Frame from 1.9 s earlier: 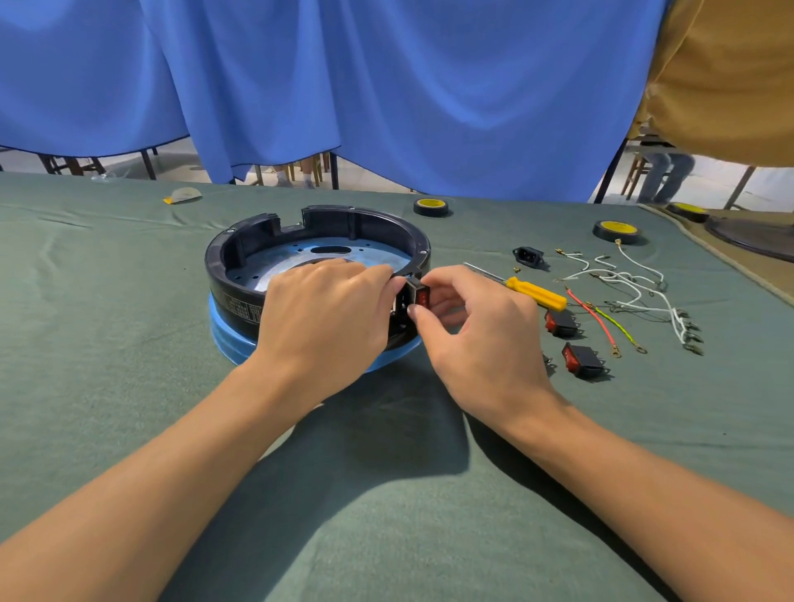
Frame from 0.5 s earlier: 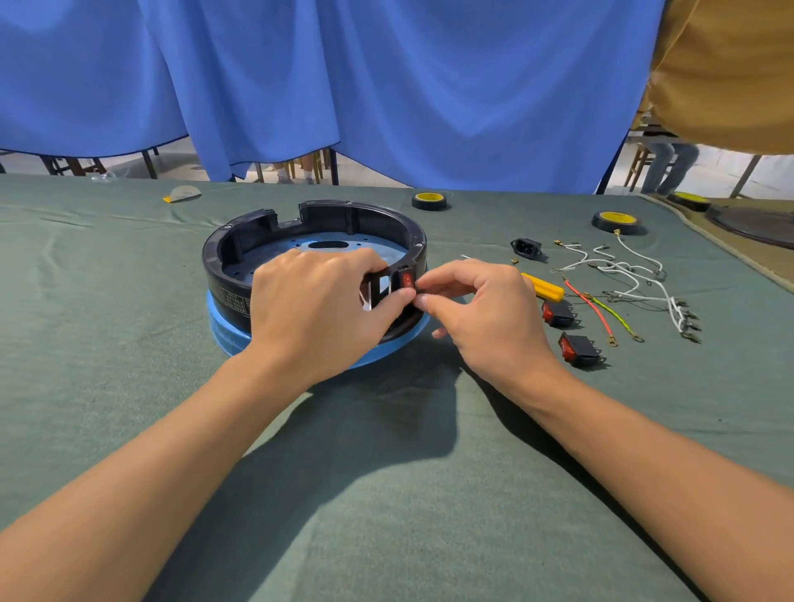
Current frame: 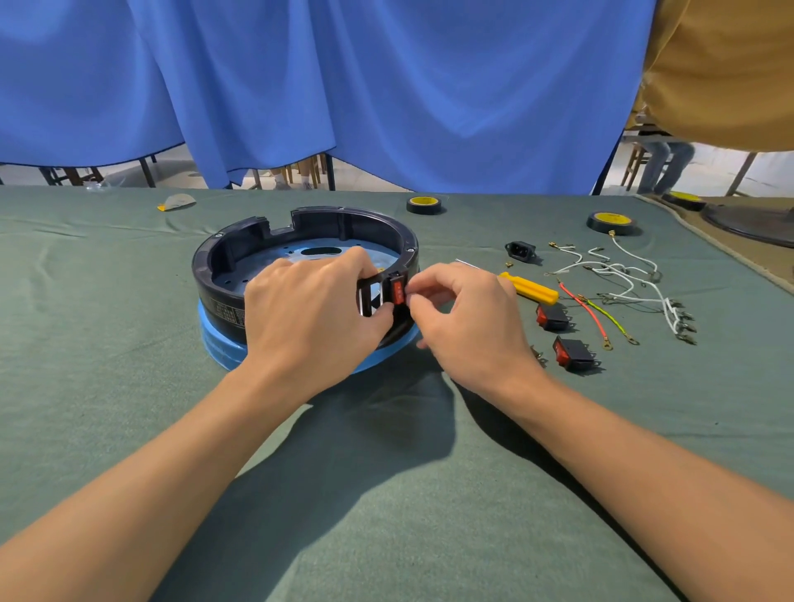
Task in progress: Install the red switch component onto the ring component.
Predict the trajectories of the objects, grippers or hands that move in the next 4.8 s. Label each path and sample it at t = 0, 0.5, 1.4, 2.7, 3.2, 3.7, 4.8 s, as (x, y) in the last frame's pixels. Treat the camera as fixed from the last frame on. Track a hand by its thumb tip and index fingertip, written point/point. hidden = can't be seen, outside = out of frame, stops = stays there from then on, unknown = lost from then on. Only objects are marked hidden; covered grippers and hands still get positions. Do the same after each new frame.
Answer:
black ring housing with blue base: (305, 278) (309, 278) (317, 281) (319, 285) (318, 283) (318, 283) (328, 285)
red rocker switch: (538, 357) (538, 357) (538, 357) (446, 319) (451, 318) (447, 305) (438, 300)
left hand: (391, 299)/(368, 283) (389, 288)/(373, 287) (384, 282)/(370, 284) (385, 282)/(375, 281) (405, 281)/(405, 260) (429, 293)/(429, 284) (402, 298)/(380, 305)
right hand: (414, 288)/(401, 289) (407, 272)/(412, 268) (479, 353)/(482, 338) (441, 335)/(438, 313) (445, 322)/(442, 297) (441, 317)/(437, 297) (423, 314)/(435, 287)

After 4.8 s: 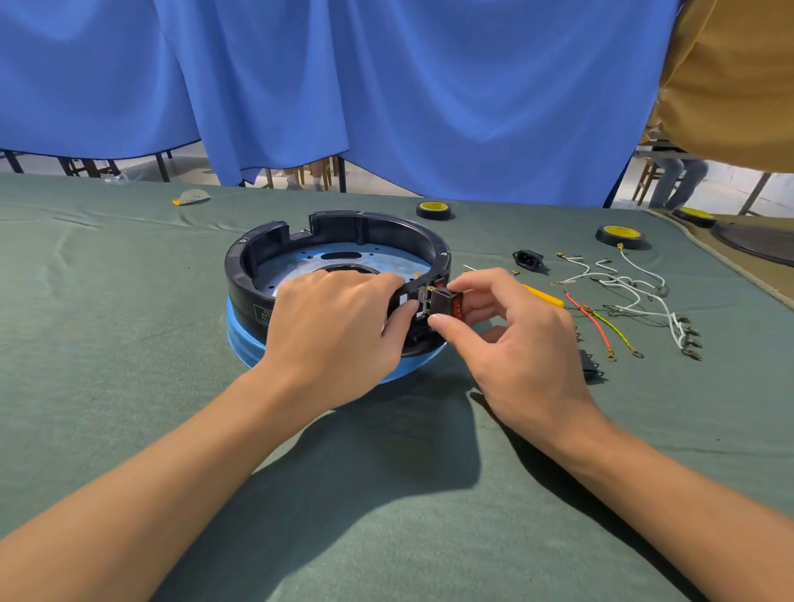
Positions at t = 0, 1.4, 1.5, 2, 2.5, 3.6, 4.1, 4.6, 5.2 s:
red rocker switch: (444, 303) (430, 306) (428, 301) (422, 306) (432, 299) stops
red rocker switch: hidden (568, 324) (568, 324) (568, 324) hidden (503, 286) (423, 311) stops
left hand: (408, 300)/(386, 305) (418, 280)/(388, 304) (417, 279)/(386, 306) (418, 315)/(387, 308) (418, 288)/(376, 315) (400, 297)/(364, 319) (406, 302)/(382, 298) (404, 306)/(375, 318) (403, 305)/(372, 321)
right hand: (429, 316)/(442, 290) (422, 298)/(435, 286) (423, 313)/(427, 297) (436, 312)/(437, 304) (523, 280)/(515, 282) (499, 283)/(510, 268) (418, 320)/(429, 302) (413, 325)/(434, 318) (415, 317)/(426, 312)

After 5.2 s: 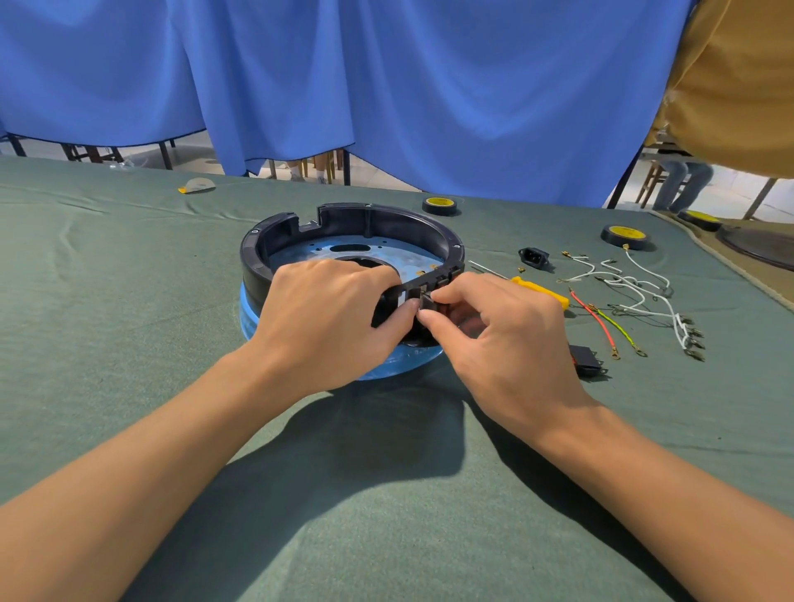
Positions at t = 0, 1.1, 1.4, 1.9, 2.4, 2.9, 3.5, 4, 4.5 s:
red rocker switch: (428, 305) (431, 307) (429, 304) (429, 300) (434, 295) (440, 291) stops
red rocker switch: (584, 361) (584, 361) (584, 361) (584, 361) (584, 361) (543, 347) (497, 331) (503, 328) (496, 290)
left hand: (412, 297)/(380, 313) (425, 283)/(380, 305) (425, 277)/(383, 301) (426, 301)/(383, 308) (428, 281)/(382, 307) (408, 279)/(370, 298) (406, 296)/(367, 295) (419, 298)/(375, 301) (418, 301)/(388, 297)
right hand: (423, 310)/(435, 304) (441, 304)/(429, 283) (438, 309)/(428, 287) (461, 301)/(442, 274) (455, 309)/(429, 274) (550, 314)/(574, 318) (496, 299)/(485, 308) (469, 326)/(500, 313) (491, 284)/(492, 278)

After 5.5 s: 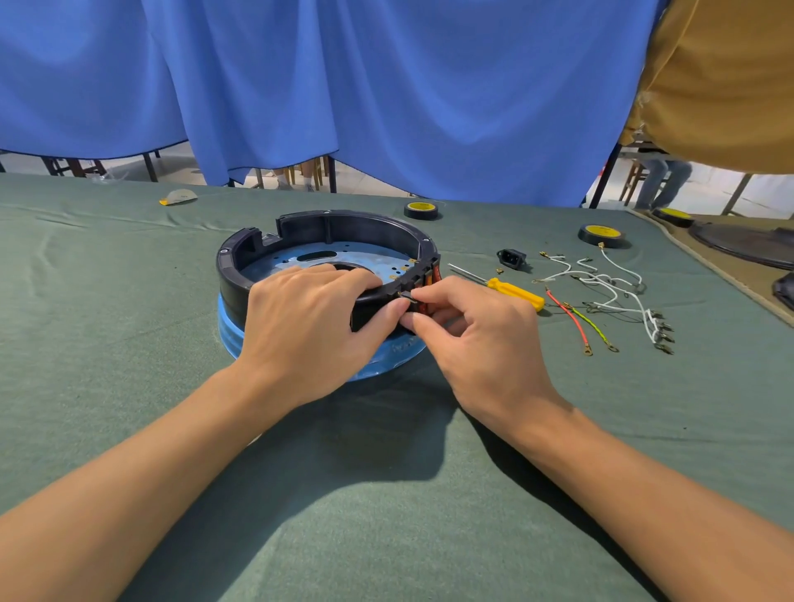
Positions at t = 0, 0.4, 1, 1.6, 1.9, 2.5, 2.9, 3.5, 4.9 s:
left hand: (406, 290)/(380, 296) (399, 291)/(378, 289) (410, 291)/(381, 294) (408, 301)/(379, 298) (406, 316)/(368, 299) (407, 284)/(360, 303) (399, 280)/(361, 307) (406, 311)/(375, 285) (404, 292)/(360, 303)
right hand: (408, 312)/(410, 300) (406, 309)/(416, 303) (424, 306)/(408, 283) (411, 306)/(409, 288) (425, 298)/(410, 289) (412, 290)/(409, 286) (409, 300)/(399, 291) (422, 314)/(411, 299) (512, 264)/(503, 255)

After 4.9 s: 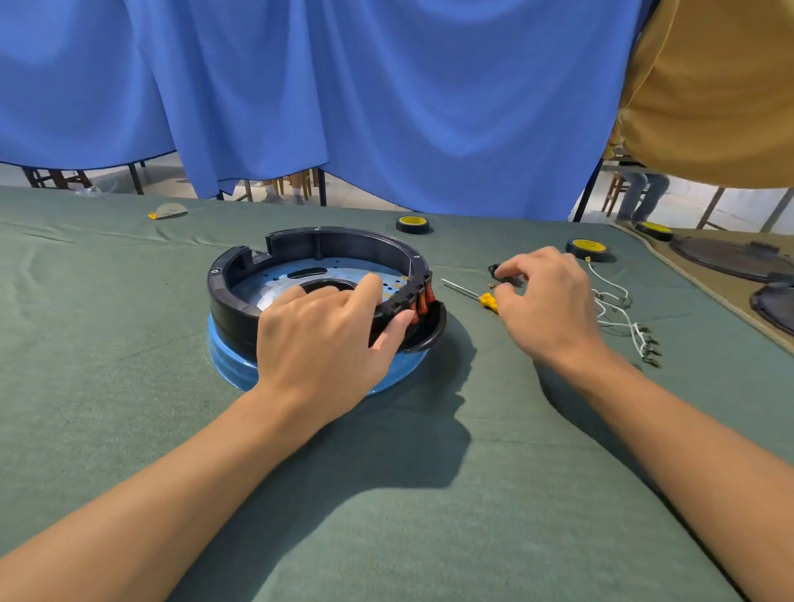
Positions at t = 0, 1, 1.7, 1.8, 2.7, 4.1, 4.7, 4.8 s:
black ring housing with blue base: (321, 304) (329, 300) (343, 303) (343, 301) (330, 294) stops
black power socket: (499, 272) (499, 272) (499, 272) (499, 272) (498, 273) (491, 337) (499, 326) (497, 306)
left hand: (401, 311)/(358, 321) (418, 340)/(396, 298) (297, 273)/(321, 266) (310, 265)/(327, 269) (389, 295)/(370, 302) (415, 290)/(388, 310) (413, 287)/(385, 318) (413, 286)/(384, 321)
right hand: (505, 281)/(496, 271) (411, 267)/(397, 262) (402, 344)/(412, 291) (373, 343)/(392, 297) (497, 274)/(497, 269) (483, 348)/(466, 309) (486, 336)/(488, 309) (486, 320)/(489, 296)

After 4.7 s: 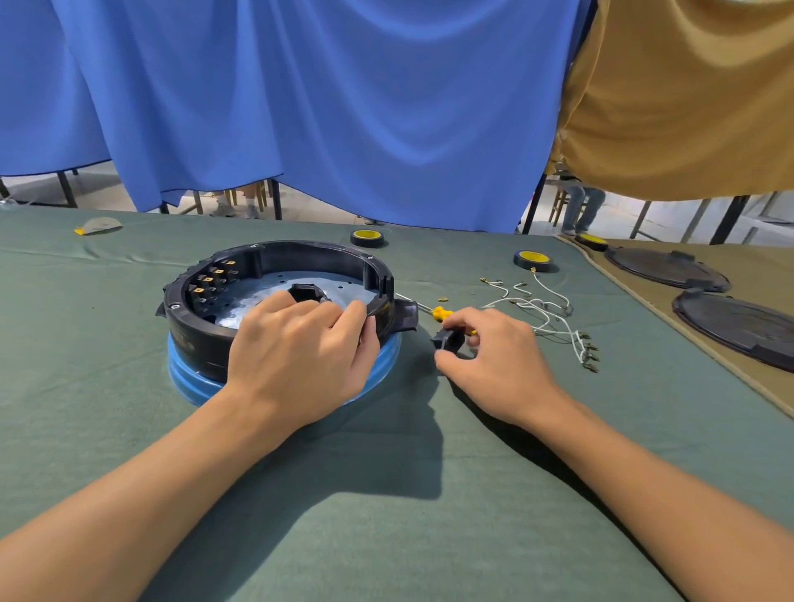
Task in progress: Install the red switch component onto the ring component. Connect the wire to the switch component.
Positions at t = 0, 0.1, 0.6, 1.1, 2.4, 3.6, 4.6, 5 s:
black power socket: (449, 340) (447, 321) (375, 274) (375, 280) (375, 297) (388, 291) stops
white wire with brass terminals: (555, 324) (555, 324) hidden hidden hidden (550, 322) (542, 311) (500, 330)
left hand: (361, 306)/(334, 339) (361, 305)/(332, 341) (361, 306)/(337, 341) (363, 307)/(338, 339) (365, 308)/(339, 338) (380, 339)/(375, 329) (405, 335)/(394, 330) (452, 333)/(441, 333)
right hand: (437, 351)/(439, 324) (437, 336)/(438, 311) (378, 293)/(376, 265) (376, 295)/(375, 272) (383, 279)/(372, 276) (565, 339)/(567, 338) (519, 305)/(513, 306) (468, 344)/(459, 341)

